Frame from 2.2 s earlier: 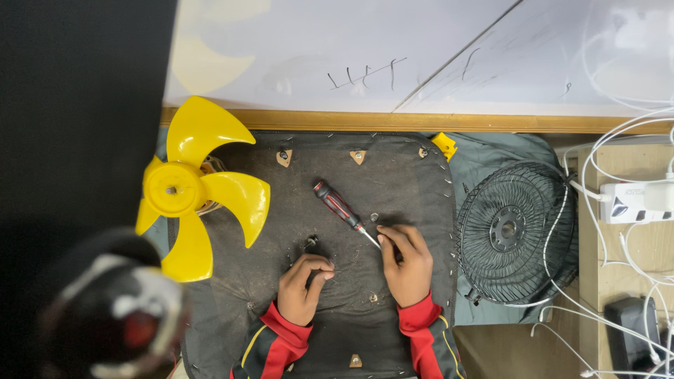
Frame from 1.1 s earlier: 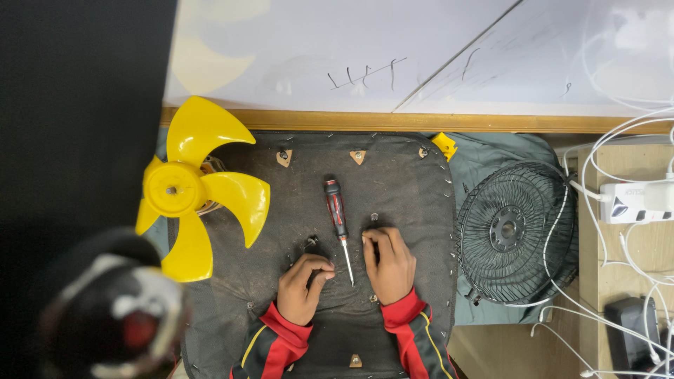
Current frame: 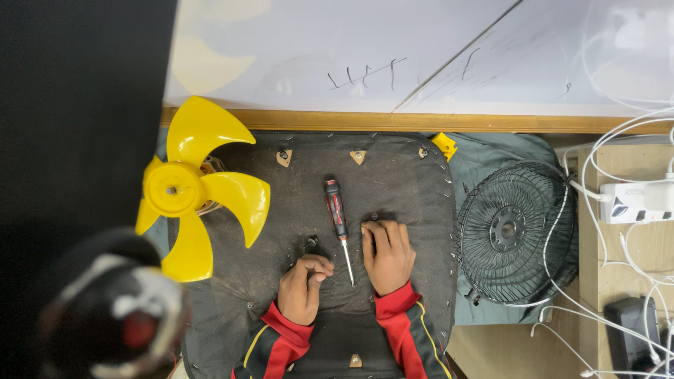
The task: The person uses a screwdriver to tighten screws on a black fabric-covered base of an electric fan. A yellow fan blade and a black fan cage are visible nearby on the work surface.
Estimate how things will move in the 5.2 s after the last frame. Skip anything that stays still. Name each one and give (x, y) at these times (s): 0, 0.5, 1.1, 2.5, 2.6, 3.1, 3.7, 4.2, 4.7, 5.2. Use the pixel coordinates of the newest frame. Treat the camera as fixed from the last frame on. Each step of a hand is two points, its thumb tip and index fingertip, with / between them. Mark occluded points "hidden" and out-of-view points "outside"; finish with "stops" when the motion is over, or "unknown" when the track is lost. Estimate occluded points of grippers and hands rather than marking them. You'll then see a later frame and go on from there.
left hand: (323, 269)/(320, 269) (326, 269)/(322, 269) (331, 269)/(328, 266) (330, 273)/(324, 266) (336, 276)/(329, 267) (348, 279)/(341, 270) (333, 274)/(330, 261) (338, 278)/(344, 265) (336, 278)/(334, 274) (303, 267)/(287, 239)
right hand: (365, 228)/(366, 225) (377, 240)/(377, 240) (343, 274)/(341, 275) (345, 273)/(340, 263) (342, 273)/(341, 270) (343, 276)/(353, 277) (350, 268)/(350, 266) (345, 270)/(346, 268) (341, 276)/(347, 269) (337, 262)/(346, 252)

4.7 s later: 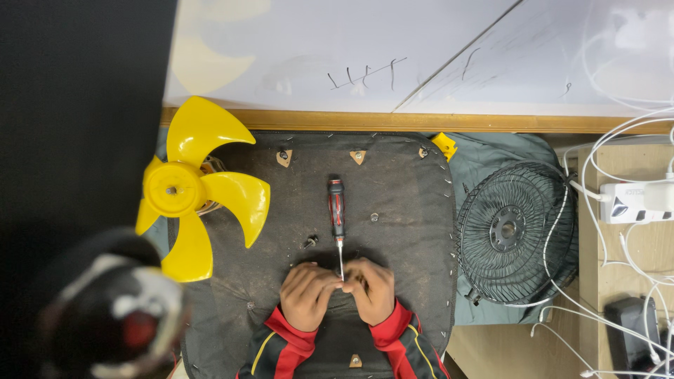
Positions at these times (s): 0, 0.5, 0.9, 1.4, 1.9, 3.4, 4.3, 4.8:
red and black screwdriver: (337, 219) (337, 217) (436, 251) (446, 252) (416, 288) (453, 302) (471, 313) (439, 319)
small dark screws: (312, 242) (312, 242) (302, 252) (290, 264) (248, 273) hidden hidden hidden
left hand: (337, 278)/(334, 274) (303, 268)/(288, 240) (322, 262)/(325, 247) (290, 274)/(285, 269) (248, 278)/(242, 267) (373, 308)/(380, 301) (373, 306)/(381, 282) (376, 304)/(383, 284)
right hand: (342, 277)/(348, 270) (338, 263)/(346, 253) (384, 263)/(387, 260) (403, 266)/(407, 264) (375, 272)/(375, 275) (401, 298)/(406, 296) (411, 307)/(417, 302) (397, 305)/(399, 305)

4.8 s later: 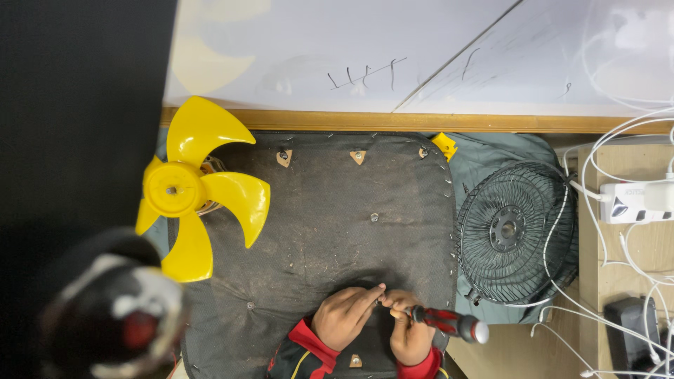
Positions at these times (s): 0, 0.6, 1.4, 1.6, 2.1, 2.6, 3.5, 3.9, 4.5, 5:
red and black screwdriver: (437, 319) (411, 343) (421, 331) (406, 341) (425, 332) (432, 332) (444, 240) (440, 227) (440, 218) (429, 217)
left hand: (374, 304)/(380, 284) (372, 306)/(380, 284) (376, 306)/(380, 275) (372, 301)/(383, 275) (375, 307)/(384, 279) (373, 306)/(381, 283) (312, 237)/(317, 226) (326, 239)/(326, 222) (362, 239)/(356, 204) (365, 203)/(354, 158)
right hand: (395, 305)/(397, 305) (381, 316)/(390, 310) (377, 312)/(385, 308) (387, 315)/(382, 308) (395, 318)/(390, 315) (385, 315)/(387, 313) (392, 228)/(400, 227) (392, 221)/(398, 219) (389, 217)/(399, 213) (386, 215)/(392, 214)

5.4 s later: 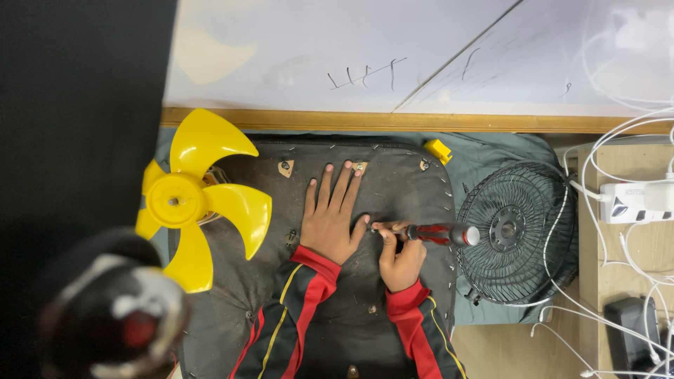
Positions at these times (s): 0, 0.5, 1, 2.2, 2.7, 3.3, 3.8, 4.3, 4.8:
red and black screwdriver: (434, 233) (437, 276) (434, 285) (405, 209) (393, 214) (383, 210) (394, 191) (387, 191) (409, 192)
black fabric-covered base: (318, 266) (318, 281) (319, 287) stops
left hand: (366, 215)/(355, 170) (367, 246)/(357, 201) (369, 262)/(359, 218) (363, 216)/(360, 213) stops
right hand: (387, 227)/(394, 225) (389, 260)/(395, 261) (390, 273)/(396, 272) (372, 208)/(379, 207) (373, 210)/(368, 209) (369, 209)/(368, 204) (374, 206)/(374, 199) (374, 208)/(373, 200) (379, 208)/(378, 196)

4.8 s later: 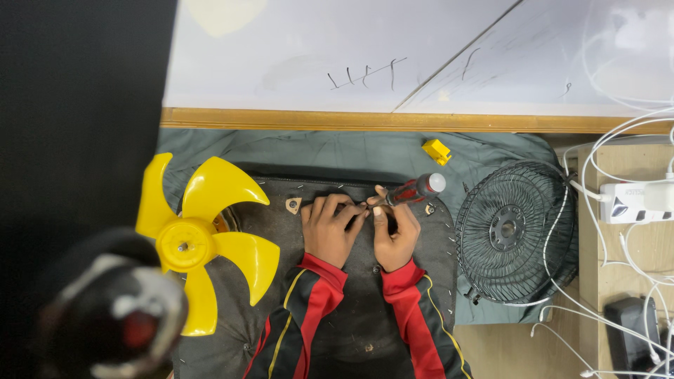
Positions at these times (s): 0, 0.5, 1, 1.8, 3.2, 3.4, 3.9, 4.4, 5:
red and black screwdriver: (409, 192) (399, 208) (397, 198) (386, 166) (399, 196) (388, 208) (397, 205) (393, 197) (376, 198)
right hand: (379, 208)/(378, 196) (374, 207)/(373, 203) (375, 207)/(371, 201) (368, 204)/(379, 213) (374, 206)/(372, 203) (370, 207)/(371, 205) (369, 203)/(372, 202) (372, 205)/(370, 199) (362, 211)/(372, 188)

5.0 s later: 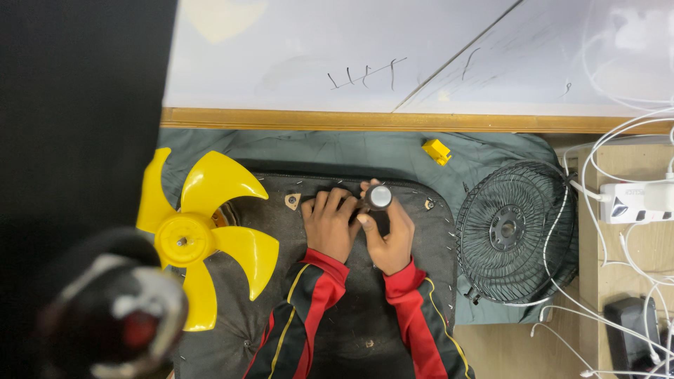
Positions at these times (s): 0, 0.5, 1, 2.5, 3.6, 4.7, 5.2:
red and black screwdriver: (376, 198) (377, 211) (389, 198) (386, 209) (393, 206) (391, 205) (406, 208)
left hand: (362, 211)/(357, 202) (362, 214)/(356, 204) (366, 209)/(359, 205) (362, 210)/(357, 208) (361, 209)/(356, 185) (359, 213)/(371, 188) (358, 214)/(370, 190)
right hand: (362, 211)/(372, 188) (361, 210)/(373, 200) (376, 203)/(373, 193) (371, 204)/(367, 201) stops

